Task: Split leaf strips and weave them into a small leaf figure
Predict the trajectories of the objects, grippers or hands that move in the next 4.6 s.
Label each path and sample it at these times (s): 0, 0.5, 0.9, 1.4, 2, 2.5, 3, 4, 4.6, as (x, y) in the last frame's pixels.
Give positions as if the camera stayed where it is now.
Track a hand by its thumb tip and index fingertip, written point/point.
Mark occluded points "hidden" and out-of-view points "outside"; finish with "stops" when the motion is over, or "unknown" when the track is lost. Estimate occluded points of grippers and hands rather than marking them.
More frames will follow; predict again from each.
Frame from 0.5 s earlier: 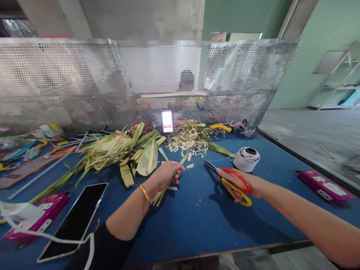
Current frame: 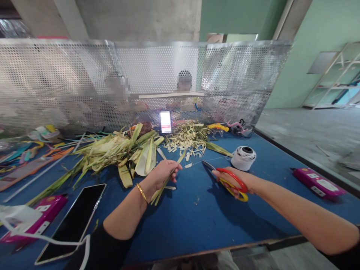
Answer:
bundle of green leaf strips: (169, 177) (166, 175) (178, 176) (183, 177) (180, 181) (177, 183) (180, 171) (194, 176) (185, 166)
left hand: (181, 165)/(181, 170) (178, 162)/(179, 167) (190, 165)/(189, 174) (194, 172)/(195, 175) (191, 165)/(191, 171) (185, 166)/(190, 168) (184, 168)/(186, 175) (190, 178)/(193, 186) (183, 168)/(187, 175)
right hand: (208, 170)/(219, 182) (222, 180)/(224, 177) (188, 161)/(186, 162) (190, 165)/(193, 170) (193, 163)/(189, 162) (193, 166)/(194, 172) (195, 163)/(198, 168) (191, 170)/(198, 176) (190, 172)/(193, 181)

